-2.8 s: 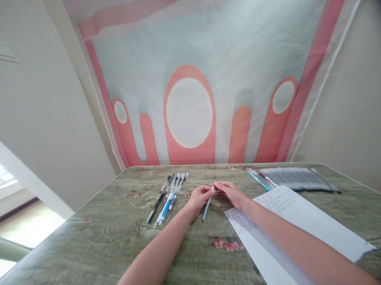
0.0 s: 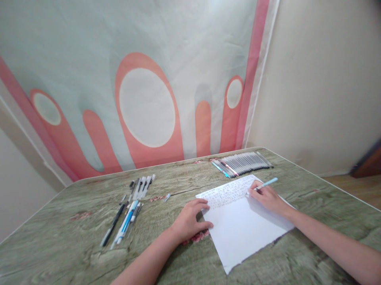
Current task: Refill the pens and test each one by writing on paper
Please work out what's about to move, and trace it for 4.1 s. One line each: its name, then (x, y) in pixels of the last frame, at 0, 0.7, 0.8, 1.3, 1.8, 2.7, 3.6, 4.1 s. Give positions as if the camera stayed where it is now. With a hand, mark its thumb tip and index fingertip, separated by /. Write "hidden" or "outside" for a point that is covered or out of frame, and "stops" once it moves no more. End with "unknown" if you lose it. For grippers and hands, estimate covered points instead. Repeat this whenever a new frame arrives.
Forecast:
light blue gel pen: (264, 185) (264, 185) (264, 185) (264, 185) (266, 184) (191, 185) (186, 193) (181, 202)
clear pen cap: (167, 197) (167, 197) (167, 197) (167, 197) (167, 197) (167, 197) (167, 188) (166, 190)
right hand: (251, 191)/(253, 194) (252, 191)/(254, 194) (252, 191)/(254, 194) (252, 191)/(254, 194) (253, 189)/(255, 193) (185, 184)/(185, 185) (183, 195)/(179, 193) (180, 204)/(174, 202)

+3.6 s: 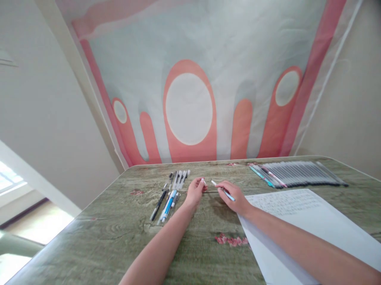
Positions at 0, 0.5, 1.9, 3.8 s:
light blue gel pen: (224, 191) (219, 198) (222, 194) (245, 180)
right hand: (220, 191)/(217, 189) (218, 200)/(212, 196) (216, 208)/(211, 195) (241, 181)/(246, 183)

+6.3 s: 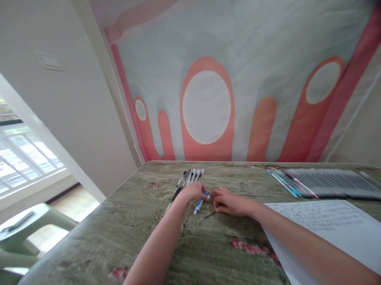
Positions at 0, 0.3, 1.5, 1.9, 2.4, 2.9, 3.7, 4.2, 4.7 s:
blue click pen: (200, 203) (197, 194) (213, 181) (218, 181) (221, 195) (211, 192) (211, 190) (211, 190) (215, 189)
thin ink refill: (210, 215) (215, 183) (221, 178) (224, 179) (227, 183) (213, 175) (214, 176) (213, 176) (218, 177)
left hand: (207, 201)/(206, 196) (206, 191)/(204, 186) (219, 185)/(219, 181) (223, 185)/(225, 183) (226, 184)/(231, 186) (210, 181)/(211, 181) (212, 183)/(212, 182) (212, 183)/(212, 182) (216, 186)/(216, 183)
right hand: (217, 211)/(217, 210) (221, 187)/(220, 189) (224, 178)/(224, 178) (226, 177)/(226, 178) (227, 177)/(229, 180) (223, 189)/(221, 191) (224, 192)/(224, 194) (225, 195)/(226, 196) (231, 173)/(228, 174)

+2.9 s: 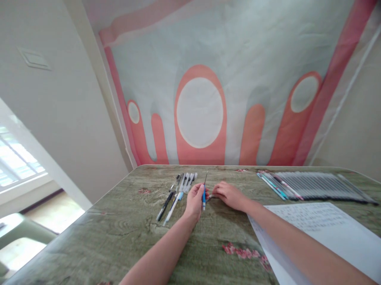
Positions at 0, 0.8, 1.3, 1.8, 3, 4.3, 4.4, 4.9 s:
pen grip section with white tip: (211, 196) (211, 196) (211, 196) (211, 196) hidden (227, 171) (227, 171) (219, 182)
thin ink refill: (206, 180) (207, 180) (206, 180) (211, 181) (214, 186) (211, 185) (212, 185) hidden
left hand: (203, 186)/(204, 185) (205, 188)/(205, 186) (205, 188)/(205, 186) (209, 190)/(209, 187) (213, 193)/(213, 189) (210, 192)/(209, 188) (210, 193)/(210, 189) (213, 194)/(211, 188)
right hand: (216, 193)/(213, 195) (217, 197)/(216, 198) (217, 200)/(218, 200) (223, 177)/(221, 178) (218, 182)/(216, 182) (230, 169)/(229, 164) (229, 169)/(229, 164) (220, 181)/(219, 174)

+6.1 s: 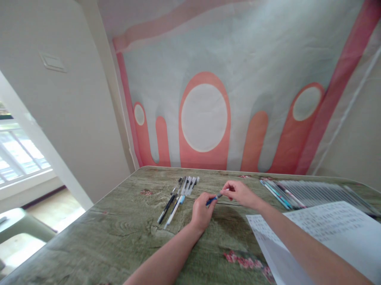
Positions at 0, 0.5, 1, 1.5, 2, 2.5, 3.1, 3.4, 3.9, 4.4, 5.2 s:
blue click pen: (213, 199) (213, 199) (213, 199) (213, 200) (214, 200) (216, 200) (221, 187) (219, 187) (219, 188) (276, 157) (370, 239)
left hand: (216, 202)/(217, 199) (215, 201)/(216, 197) (215, 202)/(216, 198) (214, 203)/(216, 200) (214, 203)/(215, 201) (215, 204)/(216, 201) (212, 194)/(202, 181) (215, 196)/(206, 182) (213, 194)/(206, 180) outside/(283, 265) (270, 262)/(282, 260)
right hand: (221, 192)/(225, 194) (223, 197)/(223, 194) (223, 198)/(223, 196) (223, 198)/(225, 200) (223, 201)/(223, 198) (223, 202)/(223, 201) (231, 192)/(229, 192) (229, 193)/(229, 195) (227, 194)/(230, 198) (257, 165)/(256, 166) (337, 234)/(343, 241)

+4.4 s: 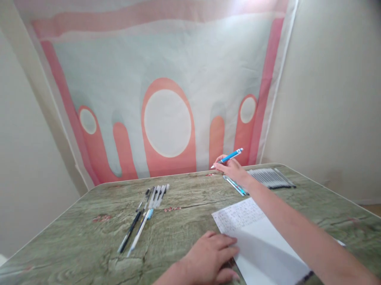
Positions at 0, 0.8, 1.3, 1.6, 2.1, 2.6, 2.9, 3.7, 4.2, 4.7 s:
blue click pen: (229, 158) (290, 207) (290, 208) (290, 207) (290, 208) (290, 208) (291, 208) (272, 219) (207, 208) (209, 212)
left hand: (238, 280)/(241, 252) (231, 254)/(240, 248) (231, 252)/(240, 247) (230, 252)/(239, 246) (230, 253)/(237, 247) (230, 253)/(237, 248) (230, 252)/(238, 247) (231, 257)/(236, 250) (216, 235)/(215, 216) (215, 235)/(218, 224)
right hand: (215, 167)/(216, 167) (274, 210)/(277, 214) (275, 211)/(278, 215) (274, 211)/(278, 215) (275, 211)/(278, 216) (276, 211)/(279, 215) (276, 211)/(279, 216) (259, 213)/(254, 213) (202, 201)/(201, 200) (205, 204)/(201, 200)

